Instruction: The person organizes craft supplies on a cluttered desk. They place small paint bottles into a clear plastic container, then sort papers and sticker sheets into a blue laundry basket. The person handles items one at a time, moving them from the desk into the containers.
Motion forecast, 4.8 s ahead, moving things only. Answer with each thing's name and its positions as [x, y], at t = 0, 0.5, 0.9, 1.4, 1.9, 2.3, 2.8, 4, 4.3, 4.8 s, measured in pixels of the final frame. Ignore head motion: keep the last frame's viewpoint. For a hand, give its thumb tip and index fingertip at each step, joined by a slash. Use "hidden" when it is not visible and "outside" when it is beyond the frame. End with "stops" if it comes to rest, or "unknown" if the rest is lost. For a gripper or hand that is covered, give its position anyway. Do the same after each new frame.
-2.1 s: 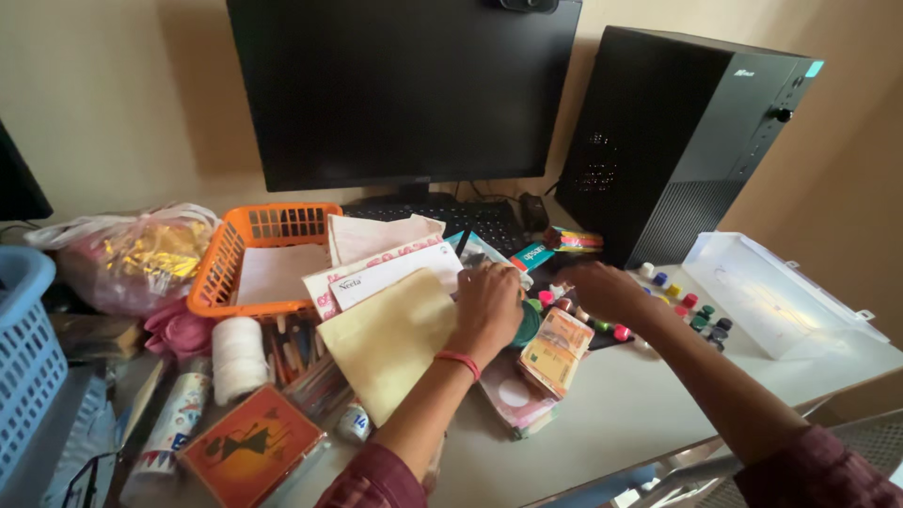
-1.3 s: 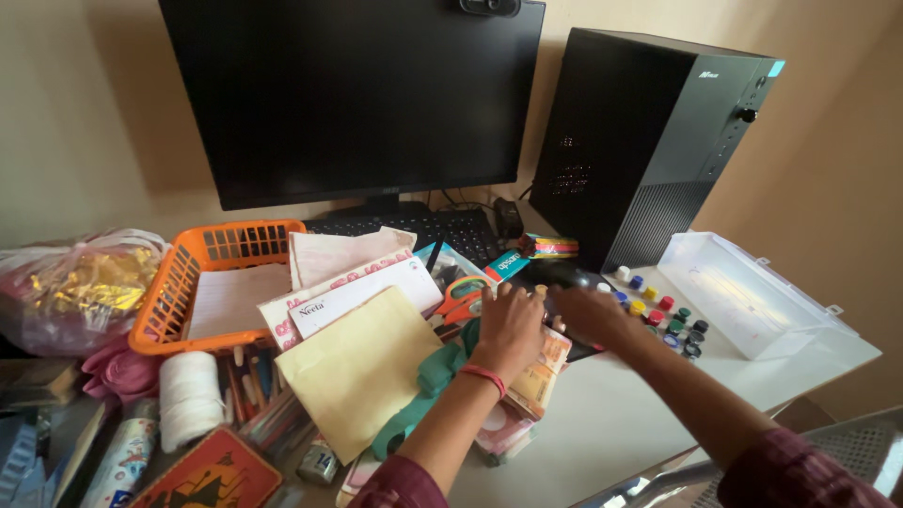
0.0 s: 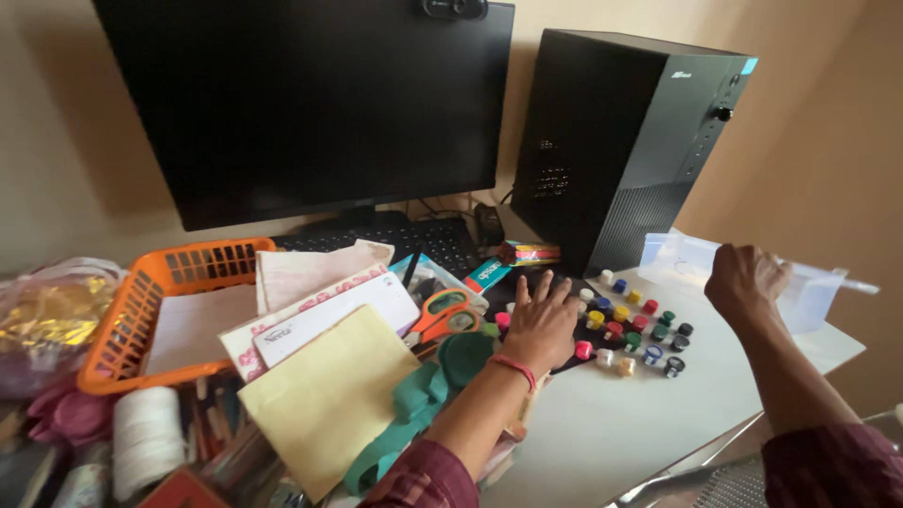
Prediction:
clear plastic container with hinged lid: [736, 282] [721, 267] [625, 258] [421, 272] [292, 328] [269, 343] [281, 327] [270, 341] stops
left hand: [564, 331]/[575, 304] [549, 305]/[559, 273] [521, 257]/[525, 187] [405, 267]/[423, 232] [298, 262]/[298, 265] [243, 287]/[238, 271] [256, 306]/[254, 280] [344, 303]/[338, 282] [430, 317]/[426, 286] [452, 328]/[447, 310]
right hand: [730, 273]/[731, 262] [713, 243]/[710, 246] [662, 225]/[628, 231] [499, 240]/[476, 252] [383, 300]/[380, 308] [374, 333]/[369, 342] [377, 343]/[373, 352] [421, 342]/[397, 329] [469, 306]/[446, 292] [556, 325]/[534, 311]

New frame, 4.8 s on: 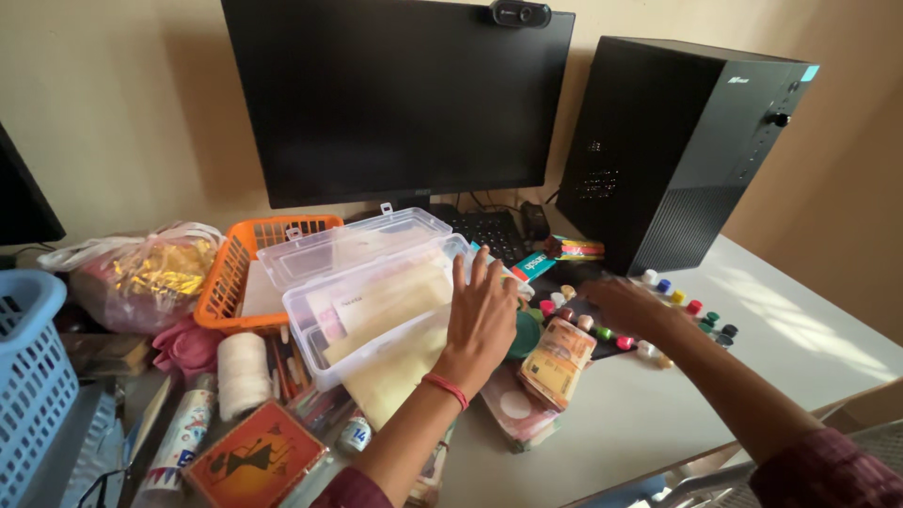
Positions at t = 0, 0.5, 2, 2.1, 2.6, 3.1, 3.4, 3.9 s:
clear plastic container with hinged lid: [374, 294] [374, 294] [388, 303] [385, 306] [392, 304] stops
strip of neon and metallic paint pots: [614, 339] [581, 320] [395, 276] [380, 307] [376, 347] [386, 350] [389, 357] [387, 358]
left hand: [509, 301]/[504, 284] [514, 300]/[508, 294] [353, 269]/[369, 258] [349, 279]/[371, 268] [369, 283]/[375, 275] [372, 292]/[378, 282] [371, 295]/[378, 285] [371, 292]/[376, 277]
right hand: [599, 308]/[578, 295] [584, 322]/[573, 305] [427, 270]/[436, 231] [411, 295]/[405, 270] [418, 336]/[389, 325] [421, 342]/[398, 327] [416, 348]/[398, 341] [397, 349]/[388, 343]

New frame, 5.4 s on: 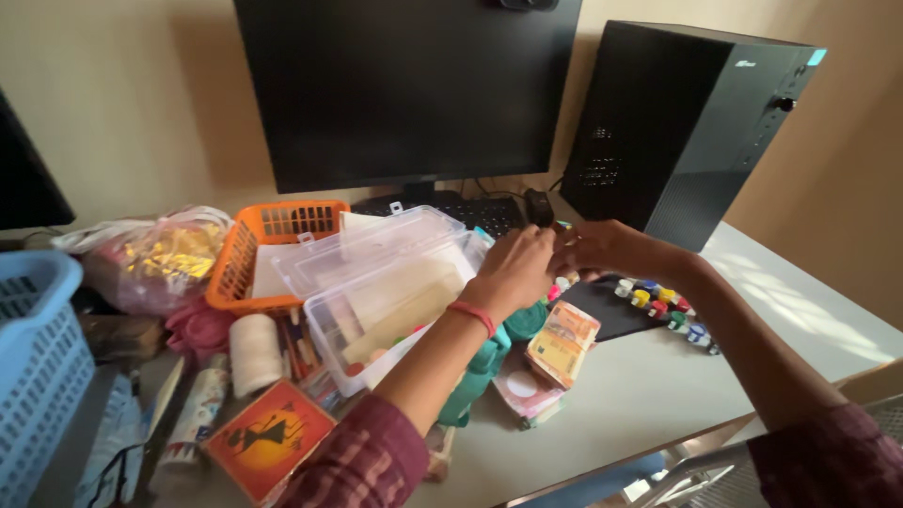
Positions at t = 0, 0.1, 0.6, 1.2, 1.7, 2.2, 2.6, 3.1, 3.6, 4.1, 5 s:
paint pot strip (white, yellow, red, green, blue, black): [667, 315] [667, 315] [653, 309] [611, 301] [552, 252] [487, 222] [416, 294] [387, 324] [391, 325] [381, 330] [389, 333]
left hand: [543, 271]/[543, 250] [555, 282]/[558, 250] [561, 296]/[567, 279] [537, 287]/[540, 272] [472, 247]/[490, 234] [392, 291]/[401, 245] [350, 241]/[363, 227] [347, 280]/[375, 260] [345, 287]/[371, 263] [343, 285]/[371, 261] [391, 266]/[417, 231]
right hand: [572, 278]/[553, 270] [588, 269]/[580, 261] [646, 314]/[637, 280] [597, 297]/[591, 278] [549, 252]/[546, 223] [493, 224]/[494, 179] [415, 303]/[391, 287] [398, 329]/[374, 325] [421, 335]/[397, 311] [410, 329]/[388, 303] [448, 281]/[434, 260]

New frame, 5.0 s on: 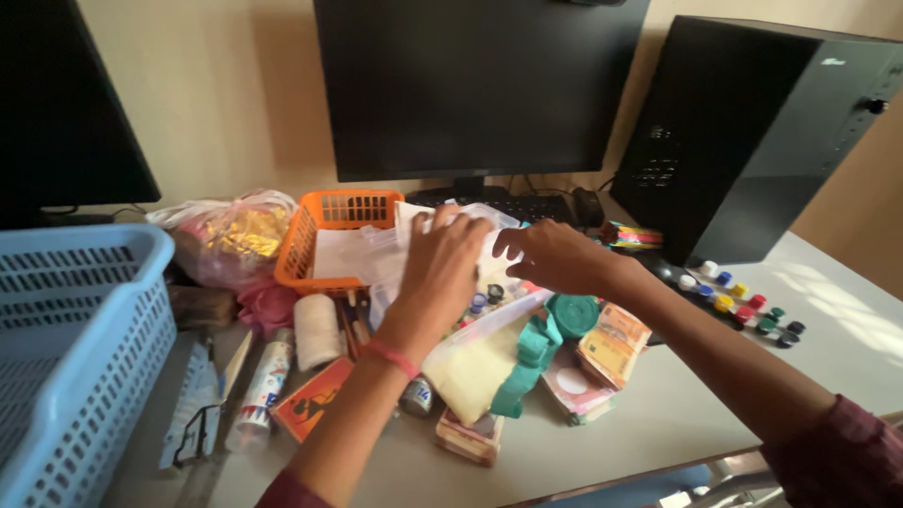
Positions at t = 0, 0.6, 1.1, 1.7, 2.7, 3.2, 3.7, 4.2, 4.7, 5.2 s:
paint pot strip (white, blue, yellow, red, green, black): [734, 309] [734, 309] [734, 309] [716, 309] [682, 325] [643, 279] [581, 253] [496, 265] [456, 288] [445, 306]
left hand: [460, 256]/[487, 224] [624, 285]/[647, 248] [659, 312]/[685, 277] [642, 312]/[661, 294] [600, 300]/[614, 285] [592, 282]/[598, 267] [526, 242]/[536, 229] [424, 247]/[442, 235] [416, 270]/[430, 261] [420, 273]/[432, 264]
right hand: [512, 274]/[498, 254] [655, 268]/[650, 265] [684, 304]/[680, 290] [725, 330]/[698, 312] [692, 331]/[665, 316] [646, 287]/[636, 268] [591, 261]/[583, 242] [500, 270]/[495, 264] [456, 294]/[454, 285] [452, 304]/[438, 303]

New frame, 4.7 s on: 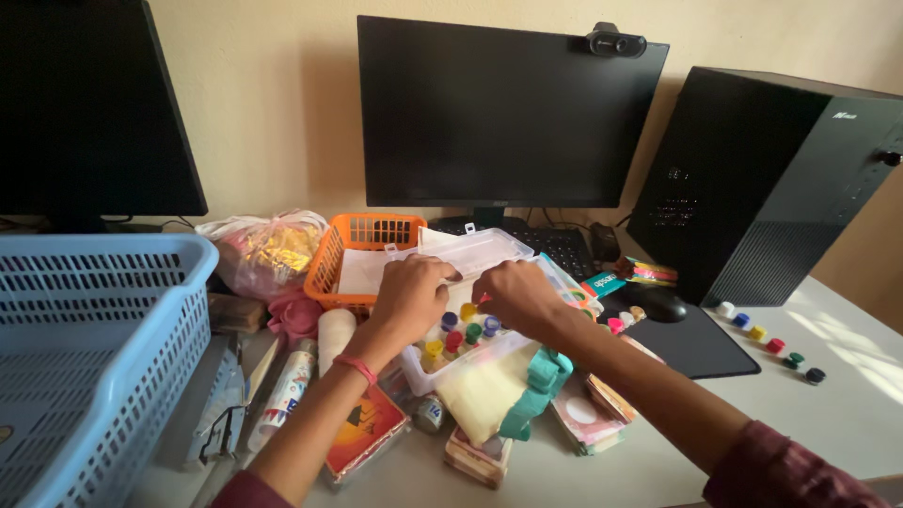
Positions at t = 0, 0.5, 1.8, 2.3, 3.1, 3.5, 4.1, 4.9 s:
paint pot strip (white, blue, yellow, red, green, black): [478, 305] [466, 322] [462, 333] stops
paint pot strip (white, blue, yellow, red, green, black): [766, 339] [766, 339] [766, 339] [761, 336] [755, 333] [755, 307] [692, 268] [540, 269]
left hand: [442, 285]/[456, 277] [446, 288]/[457, 280] [582, 283]/[589, 265] [695, 327]/[714, 306] [695, 340]/[712, 330] [682, 321]/[697, 303] [648, 282]/[661, 268] [496, 284]/[508, 271]
right hand: [479, 310]/[478, 302] [474, 320]/[461, 318] [606, 284]/[593, 272] [718, 326]/[716, 314] [776, 372]/[775, 370] [775, 276]/[773, 280] [769, 238]/[742, 249] [563, 271]/[551, 266]

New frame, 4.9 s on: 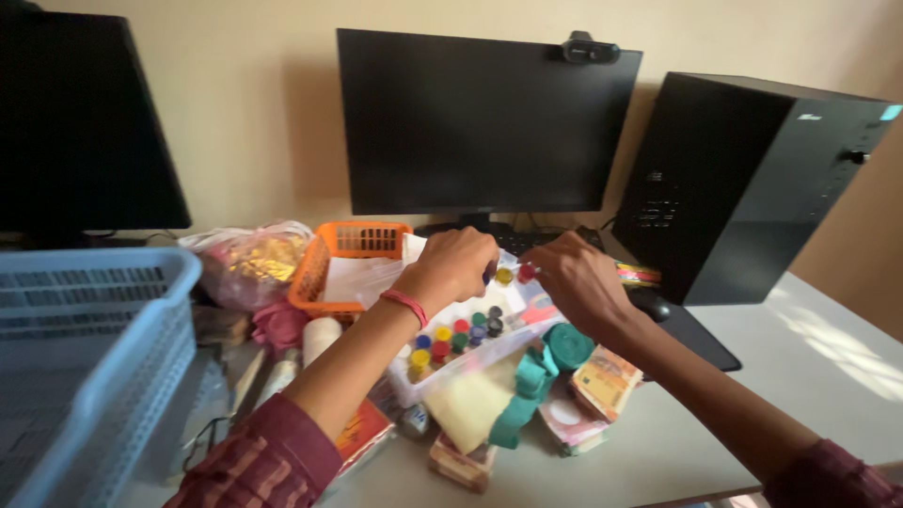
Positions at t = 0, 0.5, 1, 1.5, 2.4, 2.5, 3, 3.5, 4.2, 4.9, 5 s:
clear plastic container with hinged lid: [466, 322] [466, 322] [466, 322] [466, 322] [455, 314] [454, 314] [451, 316] [453, 314] [452, 310] [440, 307] [440, 307]
paint pot strip (white, blue, yellow, red, green, black): [515, 274] [446, 313] [437, 321] [429, 323] [437, 332] [434, 326] [429, 326] [436, 329] hidden hidden hidden
left hand: [475, 290]/[487, 276] [415, 301]/[437, 287] [419, 288]/[430, 290] [421, 288]/[430, 289] [416, 300]/[430, 289] [412, 293]/[433, 277] [414, 296]/[433, 282] [415, 294]/[432, 283] [421, 286]/[426, 281] [518, 279]/[519, 271] [539, 279]/[541, 272]
right hand: [539, 276]/[528, 271] [464, 309]/[464, 296] [467, 323]/[463, 316] [450, 332]/[439, 314] [459, 347]/[442, 331] [458, 344]/[438, 336] [452, 336]/[438, 330] [446, 352]/[431, 341] [433, 330]/[422, 324] [553, 273]/[538, 267] [565, 275]/[556, 268]

